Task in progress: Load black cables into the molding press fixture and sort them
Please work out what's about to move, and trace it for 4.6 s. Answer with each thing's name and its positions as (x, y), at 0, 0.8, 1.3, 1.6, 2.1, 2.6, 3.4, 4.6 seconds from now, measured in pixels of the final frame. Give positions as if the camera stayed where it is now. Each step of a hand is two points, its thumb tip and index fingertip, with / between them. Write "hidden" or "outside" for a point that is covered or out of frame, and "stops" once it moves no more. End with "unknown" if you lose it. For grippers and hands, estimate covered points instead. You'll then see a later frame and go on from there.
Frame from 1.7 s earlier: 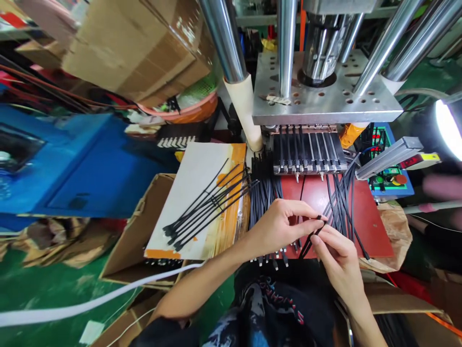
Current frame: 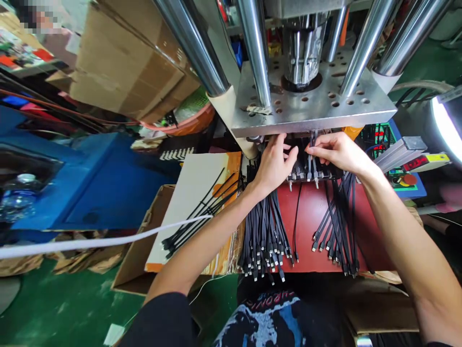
second pair of black cables: hidden hidden hidden hidden (334, 207) (342, 208) (319, 222) (320, 201)
left hand: (295, 150)/(295, 137) (316, 189)/(314, 168) (308, 151)/(308, 139) (306, 133)/(303, 139) (272, 216)/(263, 220) (280, 224)/(271, 238) (325, 254)/(320, 231) (321, 158)/(316, 171)
right hand: (304, 151)/(317, 159) (316, 150)/(313, 143) (314, 138)/(309, 136) (313, 123)/(308, 125) (336, 221)/(347, 224) (340, 223)/(347, 232) (309, 248)/(309, 261) (315, 242)/(326, 255)

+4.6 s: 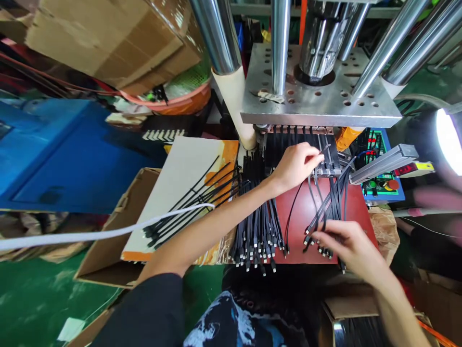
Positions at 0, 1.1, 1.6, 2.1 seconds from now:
second pair of black cables: (318, 198) (326, 150) stops
left hand: (323, 156)/(316, 168) (326, 186)/(330, 166) (330, 164)/(326, 144) (317, 140)/(321, 135)
right hand: (311, 235)/(319, 248) (327, 142)/(327, 136) (334, 146)/(324, 134) (336, 134)/(327, 127)

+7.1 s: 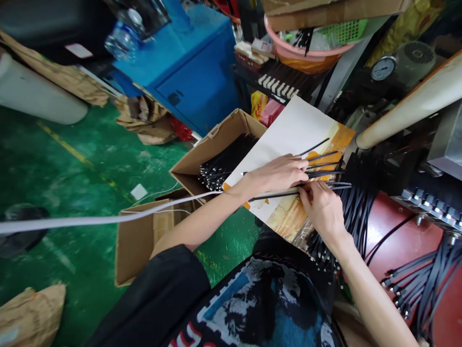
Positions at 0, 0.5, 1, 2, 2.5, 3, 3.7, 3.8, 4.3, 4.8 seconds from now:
bunch of joined black cables: (300, 164) (300, 161) (287, 164) stops
joined pair of black cables: (297, 192) (294, 199) (348, 217) (359, 264) (370, 264) (381, 262) (375, 261) (375, 262) (374, 265) (367, 276)
left hand: (302, 180)/(298, 185) (303, 180)/(303, 182) (330, 232)/(316, 248) (354, 267)/(332, 284) (358, 273)/(343, 290) (354, 270)/(348, 277) (343, 269)/(342, 271) (340, 268)/(343, 271) (337, 270)/(338, 276) (343, 276)/(341, 286)
right hand: (303, 190)/(304, 191) (305, 198)/(306, 203) (343, 245)/(345, 241) (347, 266)/(349, 268) (368, 271)/(352, 260) (359, 248)/(355, 257) (355, 247)/(352, 261) (354, 247)/(351, 260) (354, 249)/(349, 263) (358, 250)/(348, 264)

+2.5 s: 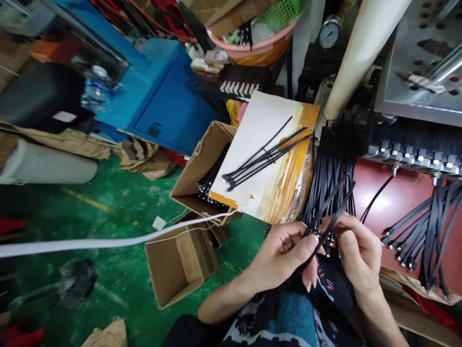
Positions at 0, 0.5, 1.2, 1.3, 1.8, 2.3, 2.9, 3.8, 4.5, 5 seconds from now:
joined pair of black cables: (326, 225) (341, 220) (340, 222) (339, 223) (338, 226) (330, 236) (332, 238) (289, 187) (273, 153) (277, 153)
left hand: (320, 236)/(319, 256) (323, 236)/(327, 244) (319, 238)/(320, 240) (316, 237)/(320, 240) (314, 240)/(316, 245) (317, 244)/(319, 254) (326, 259)/(324, 255) (283, 226)/(281, 228) (263, 166)/(262, 149) (276, 164)/(267, 152)
right hand: (338, 234)/(324, 227) (331, 215)/(333, 225) (326, 215)/(331, 229) (325, 215)/(329, 228) (324, 217)/(328, 231) (325, 217)/(328, 233) (330, 221)/(331, 234) (364, 246)/(349, 236) (458, 162)/(451, 153) (454, 95)/(440, 93)

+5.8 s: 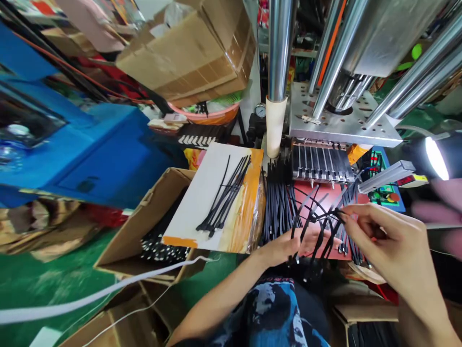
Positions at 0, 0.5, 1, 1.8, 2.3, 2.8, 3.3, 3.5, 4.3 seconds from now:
batch of molded black cables: (321, 222) (314, 227) (315, 242) (300, 244) (301, 245) (289, 239) (291, 245) stops
left hand: (298, 241)/(335, 239) (323, 255)/(316, 286) (324, 273)/(335, 301) (302, 258)/(317, 251) (306, 263)/(328, 263) (303, 263)/(320, 257) (309, 264)/(325, 291) (309, 263)/(334, 274) (309, 268)/(327, 287)

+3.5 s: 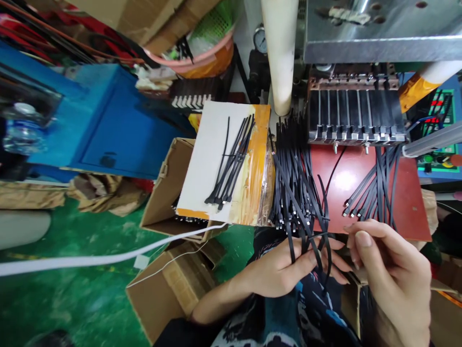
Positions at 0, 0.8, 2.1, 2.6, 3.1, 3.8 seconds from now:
batch of molded black cables: (308, 229) (307, 229) (298, 222) (235, 160) stops
pair of molded black cables: (386, 110) (386, 110) (386, 110) (386, 110) (389, 110) (325, 201)
left hand: (329, 257)/(362, 271) (328, 262)/(351, 282) (314, 268)/(322, 293) (238, 161)/(238, 160) (269, 190)/(266, 170) (343, 184)/(365, 200)
right hand: (352, 237)/(347, 232) (323, 243)/(331, 255) (335, 237)/(342, 250) (375, 151)/(377, 153) (384, 128)/(376, 129) (371, 314)/(354, 294)

